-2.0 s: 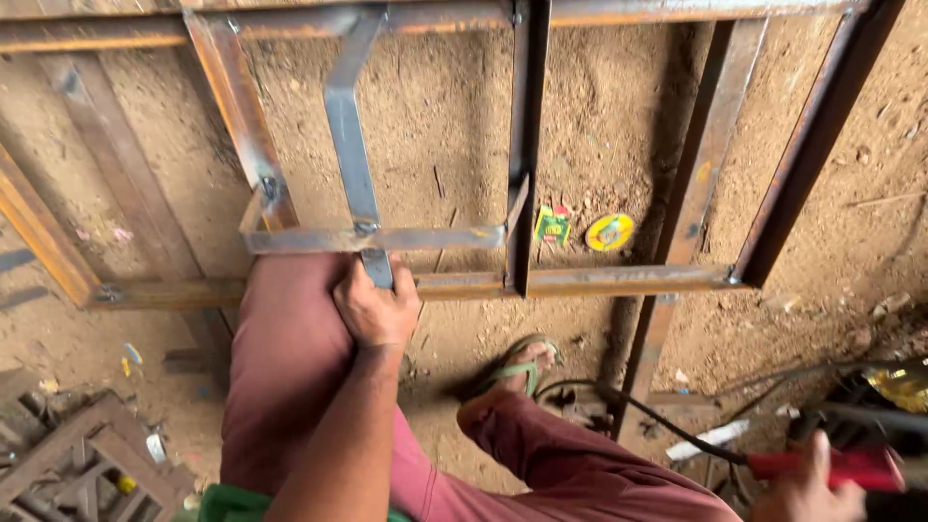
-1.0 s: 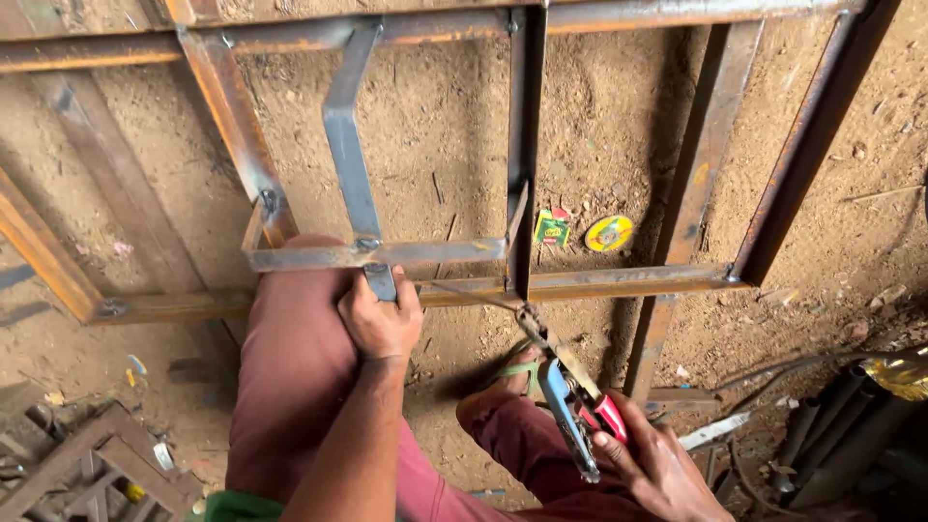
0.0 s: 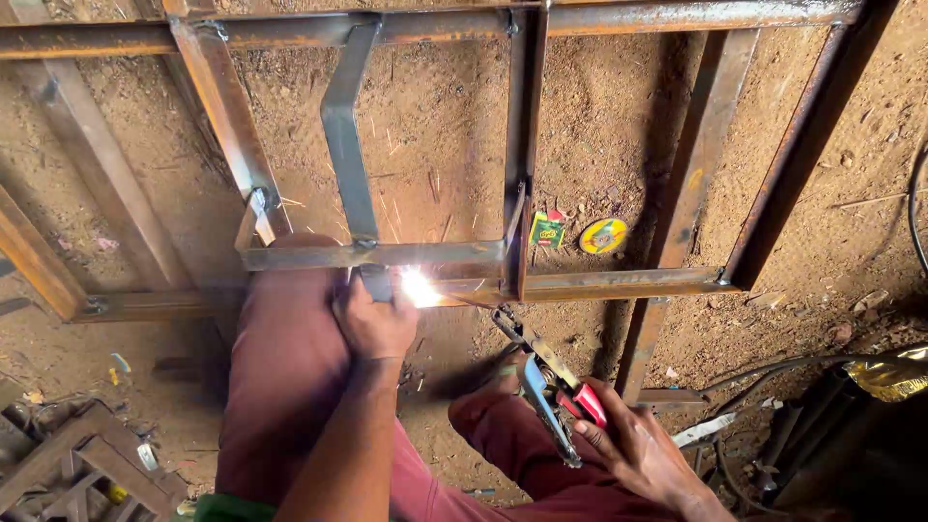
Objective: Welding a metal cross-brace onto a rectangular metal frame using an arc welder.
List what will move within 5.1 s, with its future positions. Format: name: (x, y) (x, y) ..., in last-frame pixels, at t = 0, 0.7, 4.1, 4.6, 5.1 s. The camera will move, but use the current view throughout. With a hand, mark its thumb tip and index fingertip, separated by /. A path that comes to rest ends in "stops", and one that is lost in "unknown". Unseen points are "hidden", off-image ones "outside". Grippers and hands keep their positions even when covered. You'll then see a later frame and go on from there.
red and blue welding electrode holder with rod: (558, 381) (572, 379) hidden (614, 251) (528, 256)
left hand: (395, 267)/(385, 271) (393, 267)/(386, 266) (358, 239)/(343, 246) (243, 260)/(257, 257) (268, 260)/(277, 259)

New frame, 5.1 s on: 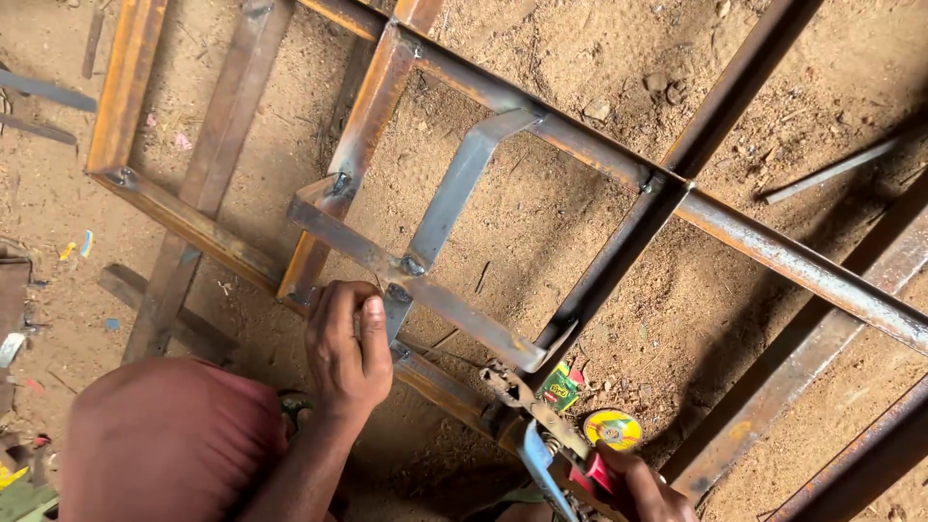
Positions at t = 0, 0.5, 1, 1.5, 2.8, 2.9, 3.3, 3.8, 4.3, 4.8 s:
red and blue welding electrode holder with rod: (563, 438) (555, 439) (552, 434) (546, 436) (546, 436) (545, 437) (543, 439) (541, 439) (553, 447) outside
left hand: (373, 297)/(375, 298) (380, 297)/(379, 291) (375, 296)/(374, 286) (371, 295)/(370, 288) (365, 295)/(365, 286) (365, 295)/(365, 286) (365, 299)/(366, 292) (364, 297)/(365, 288) (366, 292)/(369, 283) (393, 292)/(391, 279)
right hand: (602, 474)/(610, 449) (597, 484)/(593, 436) (609, 484)/(601, 436) (605, 482)/(593, 431) (611, 484)/(595, 435) (613, 484)/(596, 436) (614, 489)/(596, 440) (608, 483)/(593, 439) (612, 496)/(610, 456) outside

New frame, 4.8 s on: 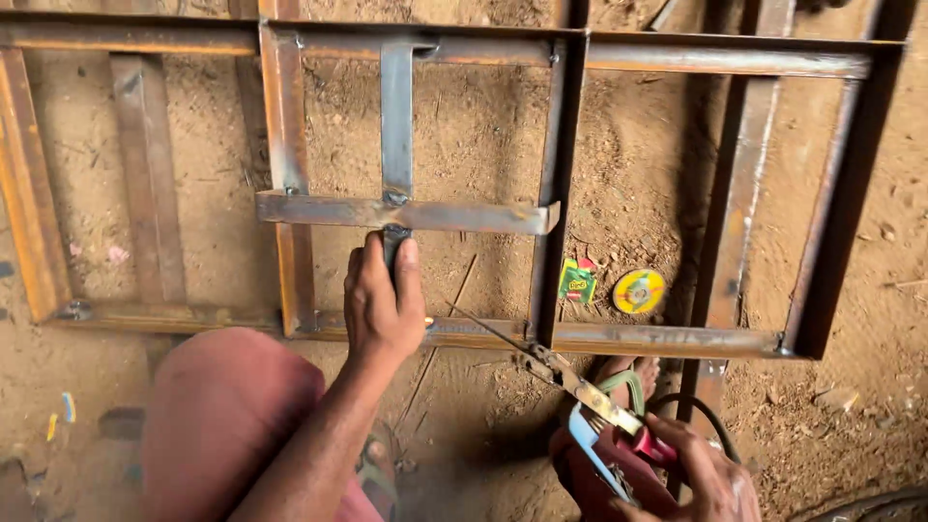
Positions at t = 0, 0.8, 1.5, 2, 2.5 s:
red and blue welding electrode holder with rod: (603, 409) (579, 430) (576, 424) hidden hidden
left hand: (415, 243)/(406, 240) (409, 239)/(403, 249) (415, 242)/(403, 240) (412, 262)/(402, 254) (394, 251)/(386, 255)
right hand: (611, 482)/(653, 406) (577, 513)/(622, 433) (582, 498)/(619, 427) unknown

